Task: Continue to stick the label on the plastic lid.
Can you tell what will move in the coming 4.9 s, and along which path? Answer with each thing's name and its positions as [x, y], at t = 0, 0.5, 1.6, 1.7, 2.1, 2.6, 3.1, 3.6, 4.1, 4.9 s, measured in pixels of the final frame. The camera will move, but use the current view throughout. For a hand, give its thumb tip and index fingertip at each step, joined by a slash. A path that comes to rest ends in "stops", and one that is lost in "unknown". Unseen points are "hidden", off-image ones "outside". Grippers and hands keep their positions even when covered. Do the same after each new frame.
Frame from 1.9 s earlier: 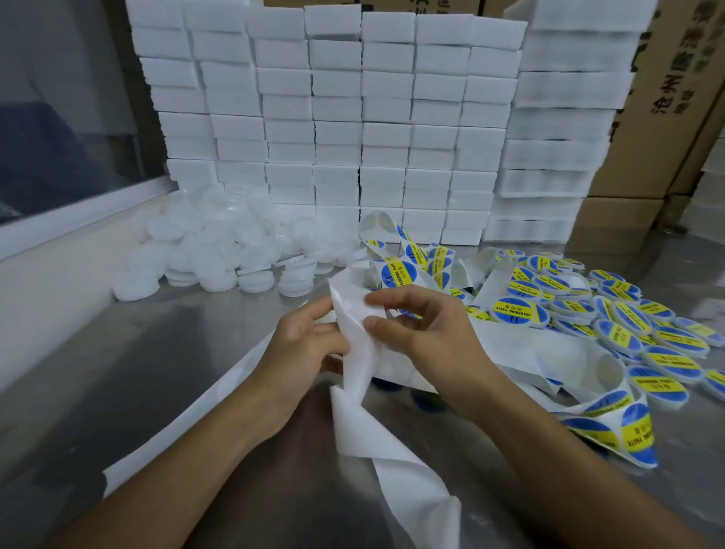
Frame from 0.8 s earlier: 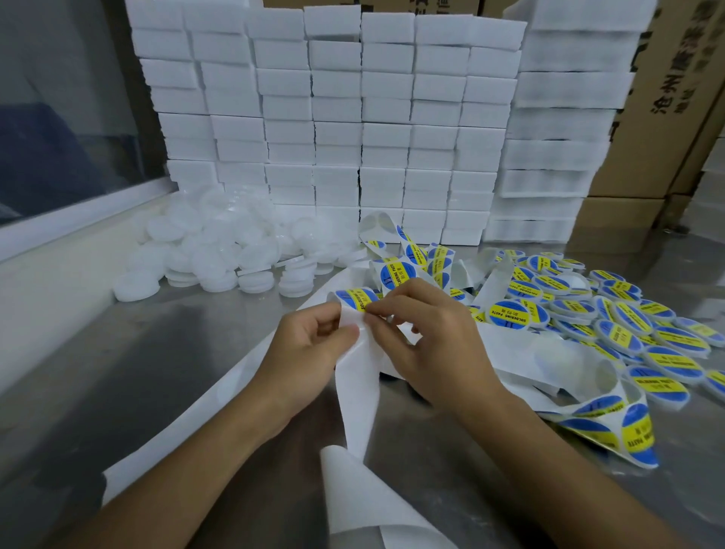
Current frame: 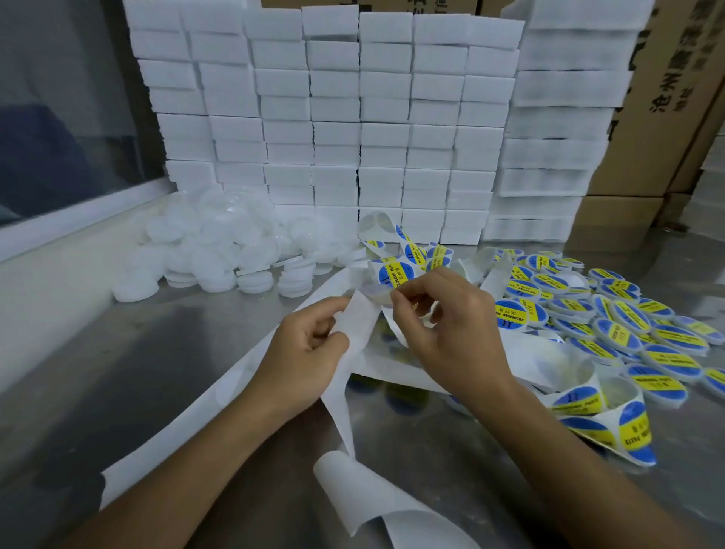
long white label backing strip: [344, 357] [332, 343] [366, 370] stops
round blue and yellow label: [382, 297] [402, 279] [409, 256] [398, 259] [396, 268] [410, 243] [404, 238] [394, 247] [386, 288] [366, 302]
round translucent plastic lid: hidden hidden hidden hidden hidden [335, 279] [371, 296] [366, 297] [359, 299] [363, 304]
left hand: [337, 334]/[357, 293] [317, 296]/[309, 305] [301, 293]/[290, 287] [311, 295]/[291, 289] [313, 298]/[293, 292] [354, 295]/[320, 257] [370, 304]/[340, 278] [350, 314]/[351, 299] [344, 313]/[341, 299] [351, 315]/[348, 304]
right hand: [400, 294]/[400, 298] [423, 282]/[418, 280] [413, 270]/[416, 268] [408, 276]/[410, 273] [406, 278]/[409, 278] [390, 279]/[415, 244] [380, 296]/[408, 252] [383, 290]/[400, 262] [400, 284]/[395, 289] [384, 294]/[385, 295]

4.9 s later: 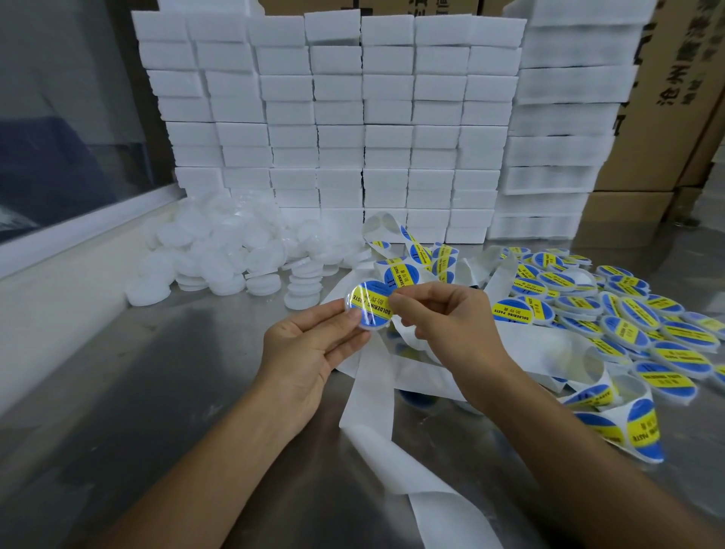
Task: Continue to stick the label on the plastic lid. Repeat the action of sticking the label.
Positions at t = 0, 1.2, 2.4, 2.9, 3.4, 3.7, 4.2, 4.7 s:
round blue and yellow label: [372, 303] [377, 300] [378, 307] [379, 306] [385, 310] [381, 314] [382, 314] [412, 287]
round translucent plastic lid: [369, 304] [376, 301] [377, 309] [379, 309] [384, 311] [381, 315] [382, 314] [412, 288]
left hand: [357, 316]/[355, 305] [366, 321]/[359, 307] [366, 325]/[367, 304] [365, 322]/[374, 304] [362, 316]/[379, 300] [358, 316]/[373, 299] [355, 312]/[374, 305] [366, 311]/[372, 317]
right hand: [390, 295]/[390, 296] [386, 296]/[397, 281] [384, 297]/[389, 288] [369, 301]/[392, 293] [370, 311]/[382, 281] [390, 293]/[385, 294] [379, 304]/[381, 285] [389, 296]/[409, 259]

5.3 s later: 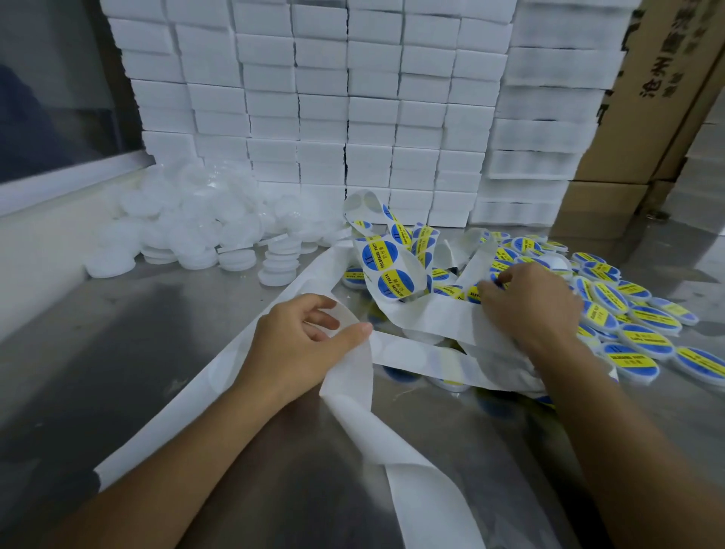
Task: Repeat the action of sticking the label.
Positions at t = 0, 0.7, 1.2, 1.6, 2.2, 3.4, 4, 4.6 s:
long white label backing strip: [351, 357] [349, 315] [354, 330] [343, 341] [341, 347] [347, 325] stops
round blue and yellow label: hidden hidden [343, 272] [337, 282] [344, 286] [377, 256] [384, 248] [377, 244]
round translucent plastic lid: hidden hidden hidden hidden hidden hidden [284, 249] [346, 268]
left hand: [371, 325]/[341, 306] [358, 353]/[351, 277] [348, 292]/[356, 292] [331, 292]/[335, 310] [334, 291]/[339, 309] [279, 284]/[271, 292] [279, 244]/[286, 252] [329, 270]/[328, 256]
right hand: [488, 281]/[499, 290] [345, 282]/[357, 260] [352, 302]/[345, 252] [344, 291]/[342, 284] [348, 287]/[350, 290] [393, 263]/[387, 261] [377, 268]/[380, 257] [364, 270]/[364, 261]

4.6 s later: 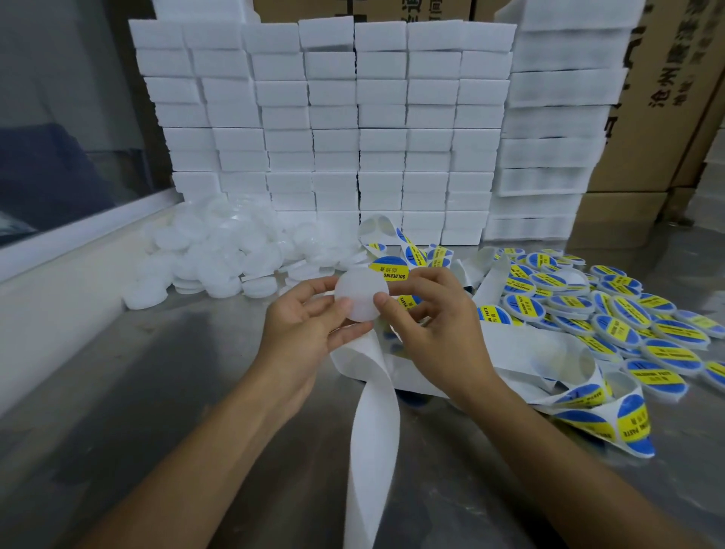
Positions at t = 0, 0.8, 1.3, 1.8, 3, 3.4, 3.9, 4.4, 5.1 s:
round blue and yellow label: [390, 271] [407, 268] [371, 287] [364, 295] [374, 284] [377, 291] [381, 307] [372, 304] [359, 314]
round translucent plastic lid: [361, 294] [343, 290] [358, 292] [361, 295] [372, 286] [374, 292] [380, 308] [370, 305] [359, 313]
left hand: [346, 297]/[344, 284] [330, 300]/[327, 286] [344, 296]/[338, 287] [347, 298]/[342, 289] [355, 302]/[354, 298] [360, 301]/[373, 285] [368, 302]/[386, 283] [351, 296]/[365, 284] [356, 296]/[363, 282]
right hand: [378, 296]/[378, 287] [419, 279]/[414, 279] [388, 287]/[391, 283] [380, 294]/[382, 288] [362, 299]/[378, 268] [377, 284]/[386, 283] [376, 282]/[398, 312] [356, 306]/[369, 281] [370, 299]/[367, 297]

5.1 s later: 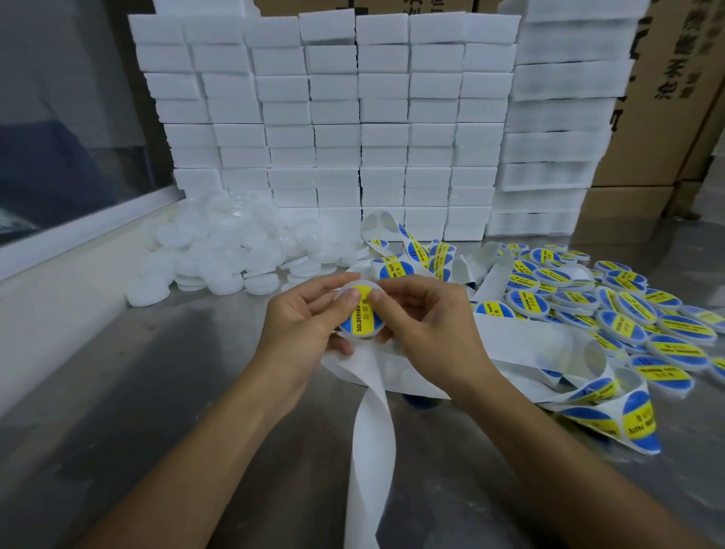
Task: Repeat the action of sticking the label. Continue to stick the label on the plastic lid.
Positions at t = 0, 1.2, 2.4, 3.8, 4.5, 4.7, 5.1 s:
long white label backing strip: [362, 367] [362, 367] [362, 367] [475, 380] [369, 352] [371, 341] [363, 335]
round blue and yellow label: [361, 310] [368, 296] [422, 285] [522, 286] [525, 293] stops
round translucent plastic lid: [361, 309] [368, 296] [422, 286] [522, 287] [525, 295] stops
round blue and yellow label: hidden hidden hidden [483, 430] [357, 321] [363, 288] [360, 273]
left hand: [358, 292]/[365, 278] [345, 296]/[355, 281] [359, 304]/[350, 307] [451, 359]/[458, 341] [342, 295]/[332, 264] [347, 290]/[315, 265] [360, 303]/[371, 293]
right hand: [372, 295]/[370, 293] [373, 302]/[378, 265] [404, 297]/[424, 274] [507, 268]/[506, 267] [371, 319]/[363, 314] [378, 318]/[364, 271] [377, 306]/[381, 262]

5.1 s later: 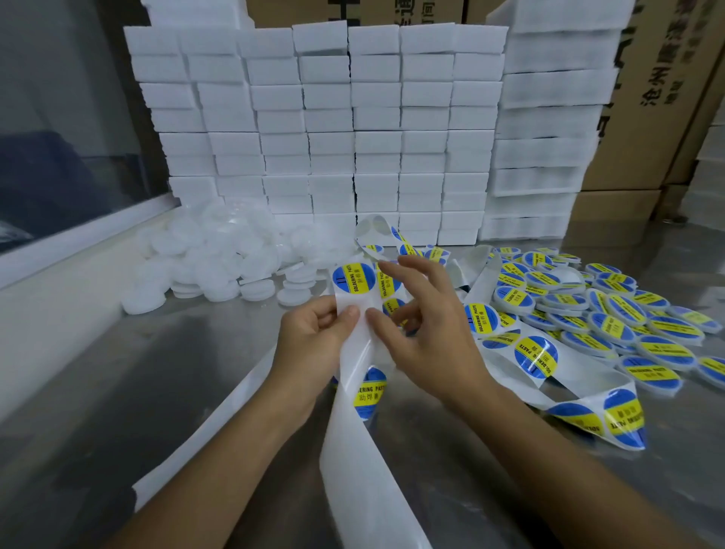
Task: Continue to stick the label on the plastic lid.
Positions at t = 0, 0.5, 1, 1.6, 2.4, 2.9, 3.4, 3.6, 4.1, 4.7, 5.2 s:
long white label backing strip: [357, 340] [363, 357] [361, 346] [356, 342] [382, 372] stops
round blue and yellow label: [355, 278] [360, 296] [384, 295] [416, 264] [379, 279] [382, 274] [400, 247] [394, 259] [384, 261] [369, 292] [366, 300]
round translucent plastic lid: hidden hidden hidden hidden hidden hidden [372, 291] [381, 304] [374, 308] [361, 302] [362, 303]
left hand: [354, 308]/[365, 298] [363, 316]/[351, 340] [367, 324]/[375, 329] [344, 311]/[330, 311] [284, 306]/[290, 305] [304, 304]/[280, 297] [392, 308]/[365, 278] [387, 331]/[373, 296] [359, 317]/[354, 304] [348, 313]/[342, 305] [349, 314]/[345, 304]
right hand: [371, 311]/[375, 268] [375, 312]/[378, 314] [397, 301]/[398, 307] [429, 272]/[427, 266] [385, 293]/[389, 283] [385, 287]/[392, 285] [384, 281]/[400, 258] [379, 299]/[400, 268] [375, 299]/[393, 270] [383, 290]/[380, 292] [378, 298]/[376, 305]

